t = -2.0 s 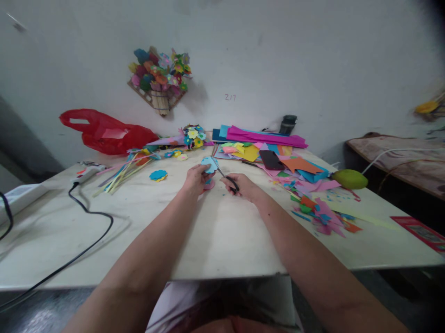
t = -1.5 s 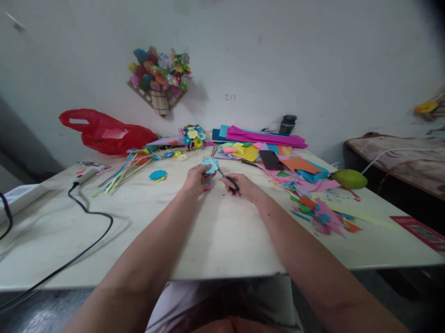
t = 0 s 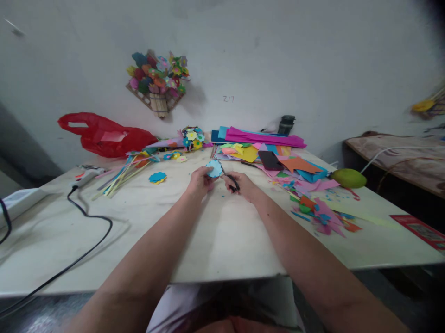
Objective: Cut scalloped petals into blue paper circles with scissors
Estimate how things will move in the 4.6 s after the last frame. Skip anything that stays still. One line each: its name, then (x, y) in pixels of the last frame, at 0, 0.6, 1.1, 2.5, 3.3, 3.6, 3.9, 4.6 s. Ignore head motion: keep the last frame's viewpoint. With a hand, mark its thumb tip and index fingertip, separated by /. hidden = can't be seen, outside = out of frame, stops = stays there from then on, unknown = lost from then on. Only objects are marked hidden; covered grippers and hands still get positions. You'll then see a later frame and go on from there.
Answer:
light blue paper flower: (215, 168) (219, 169) (221, 168) (218, 169) (220, 174) (224, 179) (227, 187) (222, 178)
black-handled scissors: (226, 175) (228, 174) (228, 174) (227, 173) (235, 170) stops
left hand: (214, 169)/(210, 167) (218, 170)/(212, 170) (220, 170)/(214, 171) (217, 169)/(211, 169) (219, 174)/(212, 174) (224, 178)/(217, 178) (228, 184)/(223, 183) (224, 178)/(220, 178)
right hand: (220, 178)/(222, 181) (221, 176)/(224, 180) (221, 175)/(224, 179) (219, 177)/(225, 179) (223, 176)/(229, 171) stops

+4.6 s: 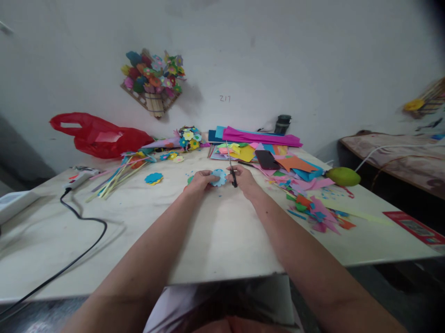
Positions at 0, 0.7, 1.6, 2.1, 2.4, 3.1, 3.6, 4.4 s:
light blue paper flower: (219, 178) (211, 170) stops
black-handled scissors: (232, 168) (228, 172) (224, 178) stops
left hand: (221, 178)/(217, 178) (212, 171)/(210, 170) stops
right hand: (221, 174)/(227, 170) (222, 174)/(227, 179) (220, 182)/(226, 187) stops

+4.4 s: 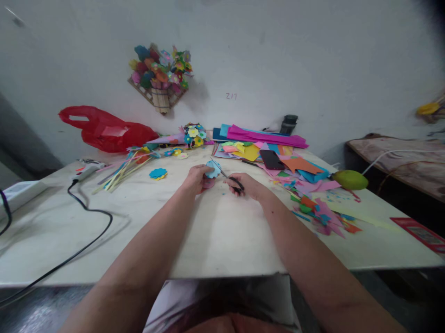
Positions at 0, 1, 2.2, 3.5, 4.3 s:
right hand: (222, 181)/(229, 186) (224, 179)/(226, 182) (223, 180)/(227, 183) (225, 175)/(226, 179) (228, 172)/(225, 177)

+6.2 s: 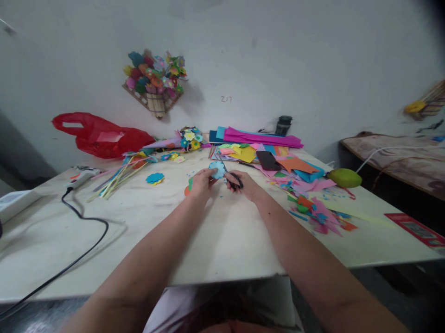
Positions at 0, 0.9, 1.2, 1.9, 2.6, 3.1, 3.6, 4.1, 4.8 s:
light blue paper flower: (217, 170) (218, 170) (218, 170) (217, 171) (217, 170) (216, 170) (218, 171) (223, 177) (222, 176)
black-handled scissors: (227, 172) (227, 172) (228, 172) (227, 173) (226, 174) (225, 172) (230, 170) (236, 168) (233, 170)
left hand: (217, 169)/(211, 171) (218, 168)/(212, 170) (218, 168)/(213, 170) (217, 169)/(213, 171) (216, 169)/(213, 171) (216, 169)/(212, 171) (218, 169)/(212, 171) (225, 176)/(218, 176) (225, 176)/(221, 174)

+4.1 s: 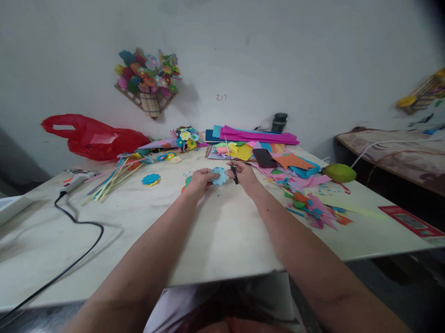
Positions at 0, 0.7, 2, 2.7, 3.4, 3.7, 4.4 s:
light blue paper flower: (220, 176) (219, 175) (207, 169) stops
black-handled scissors: (232, 166) (229, 168) (225, 176) stops
left hand: (222, 175)/(214, 176) (222, 175)/(217, 173) (210, 171)/(207, 169) stops
right hand: (222, 171)/(227, 165) (219, 173)/(225, 169) (222, 180)/(224, 185) stops

